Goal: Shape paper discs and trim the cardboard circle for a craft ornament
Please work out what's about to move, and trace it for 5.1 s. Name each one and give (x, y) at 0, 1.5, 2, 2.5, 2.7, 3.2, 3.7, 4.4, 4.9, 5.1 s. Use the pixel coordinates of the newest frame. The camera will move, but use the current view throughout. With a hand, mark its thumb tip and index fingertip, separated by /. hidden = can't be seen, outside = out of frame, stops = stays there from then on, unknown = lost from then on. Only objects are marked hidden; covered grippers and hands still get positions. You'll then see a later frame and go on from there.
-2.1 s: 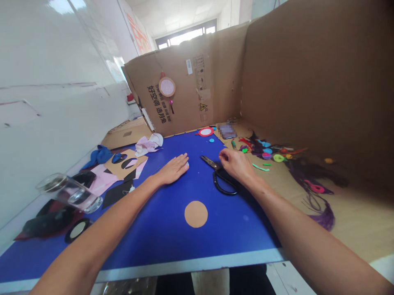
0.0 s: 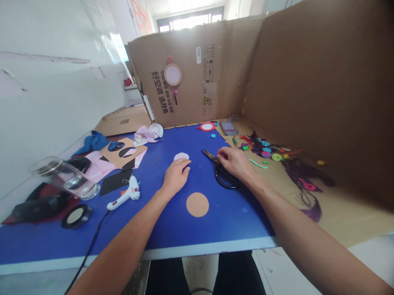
left hand: (188, 168)/(192, 162) (186, 168)/(191, 167) (180, 162)/(185, 161) (153, 158)/(153, 156) (156, 161)/(156, 162) (156, 161)/(157, 159) (160, 167)/(161, 164) (163, 170)/(165, 165) (168, 165)/(172, 162) (175, 165)/(179, 164)
right hand: (220, 156)/(217, 156) (226, 146)/(224, 147) (228, 145)/(226, 146) (214, 152)/(211, 153) (210, 155)/(209, 156) (208, 158)/(205, 160) (207, 159)/(205, 160) (207, 162)/(207, 162) (218, 151)/(218, 152) (238, 145)/(236, 145)

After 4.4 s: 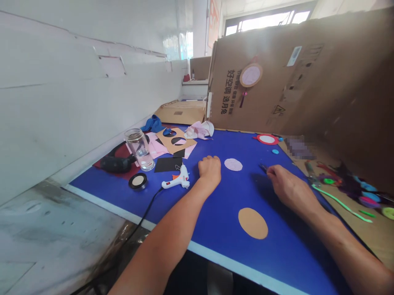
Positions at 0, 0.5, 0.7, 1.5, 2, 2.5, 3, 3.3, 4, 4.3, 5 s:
pale pink paper disc: (233, 165) (233, 165) (233, 165) (233, 165) (233, 165) (233, 165) (233, 165) (233, 165) (233, 165) (233, 165) (243, 169)
left hand: (212, 166)/(213, 162) (219, 163)/(223, 162) (227, 165)/(231, 166) (234, 172)/(239, 172) (234, 173)/(239, 172) (235, 173)/(239, 172) (235, 173)/(239, 173) (235, 173)/(239, 173) (235, 173)/(239, 173) (228, 164)/(233, 162) (241, 174)/(247, 170)
right hand: (269, 176)/(267, 176) (289, 168)/(287, 169) (323, 170)/(318, 168) (263, 177)/(247, 170) (262, 183)/(248, 181) (263, 184)/(245, 184) (272, 183)/(252, 181) (270, 184)/(258, 189) (281, 175)/(269, 179) (276, 180)/(260, 181) (279, 176)/(266, 178)

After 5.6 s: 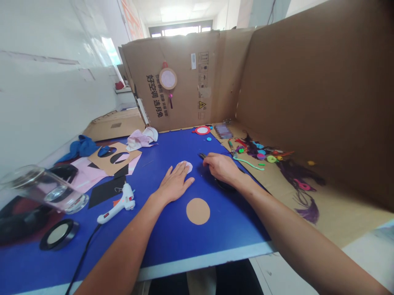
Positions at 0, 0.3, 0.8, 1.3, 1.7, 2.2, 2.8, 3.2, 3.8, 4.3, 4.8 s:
pale pink paper disc: (186, 167) (186, 169) (186, 169) (185, 168) (187, 168) (191, 171) (194, 173) (195, 172) (174, 163) (176, 167) (178, 169)
left hand: (193, 179)/(191, 166) (191, 174)/(187, 162) (190, 174)/(187, 160) (185, 174)/(189, 176) (185, 168)/(188, 169) (188, 164)/(185, 166) (188, 161)/(191, 167) (190, 164)/(189, 167) (178, 163)/(178, 163) (184, 177)/(185, 169) (185, 177)/(181, 166)
right hand: (212, 164)/(204, 167) (212, 164)/(204, 167) (212, 165)/(205, 168) (213, 164)/(204, 167) (210, 161)/(202, 163) (195, 167)/(193, 161) (195, 167)/(197, 167) (195, 167)/(197, 167) (197, 166)/(198, 165) stops

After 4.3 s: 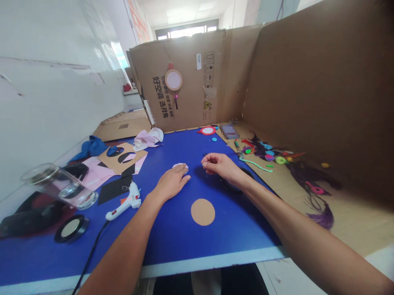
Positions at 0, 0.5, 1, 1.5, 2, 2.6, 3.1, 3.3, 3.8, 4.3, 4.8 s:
pale pink paper disc: (180, 167) (183, 169) (181, 170) (183, 168) (181, 167) (178, 166) (177, 166) (183, 168) (182, 169) (183, 168) (191, 167)
left hand: (189, 177)/(190, 170) (190, 177)/(186, 166) (181, 166)/(177, 156) (191, 174)/(182, 164) (195, 176)/(190, 164) (197, 179)/(191, 165) (196, 176)/(189, 164) (193, 173)/(186, 163) (182, 169)/(182, 162) (180, 170)/(185, 171) (191, 165)/(188, 167)

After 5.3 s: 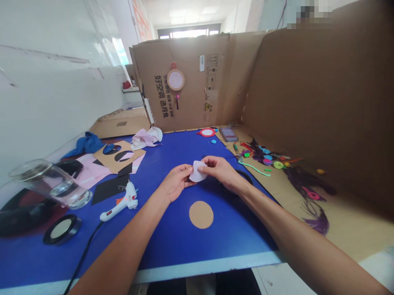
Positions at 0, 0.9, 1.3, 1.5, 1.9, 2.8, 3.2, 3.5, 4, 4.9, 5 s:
pale pink paper disc: (198, 171) (196, 172) (195, 172) (194, 172) (178, 164) (181, 173) (181, 173) (182, 172) (184, 172) stops
left hand: (195, 166)/(193, 170) (193, 166)/(190, 169) (193, 168)/(193, 167) (191, 167)/(190, 167) (176, 161)/(174, 161) (169, 170)/(179, 162) (171, 171)/(180, 167) (185, 171)/(186, 161) (194, 176)/(189, 163) (188, 174)/(188, 166) (189, 176)/(190, 169)

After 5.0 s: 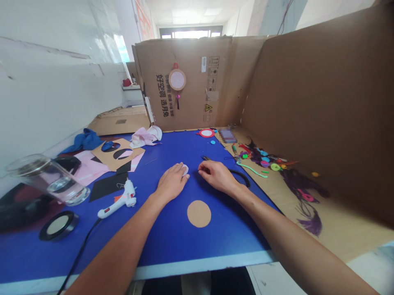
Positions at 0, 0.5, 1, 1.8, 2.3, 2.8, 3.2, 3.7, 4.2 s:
brown cardboard circle: (199, 214) (199, 214) (199, 214) (199, 214) (200, 214) (200, 212) (202, 211) (192, 177) (188, 167)
left hand: (187, 175)/(189, 168) (175, 172)/(183, 169) (178, 173)/(182, 171) (183, 172)/(185, 168) (199, 229)/(202, 206) (200, 223)/(199, 203) (198, 220)/(201, 200) (195, 180)/(193, 175) (191, 169)/(187, 168)
right hand: (201, 172)/(199, 173) (202, 172)/(199, 173) (203, 172)/(199, 173) (211, 164)/(208, 164) (215, 162)/(214, 162) (214, 162)/(213, 164) (214, 162)/(212, 164) (201, 165)/(202, 170) (195, 173)/(198, 174)

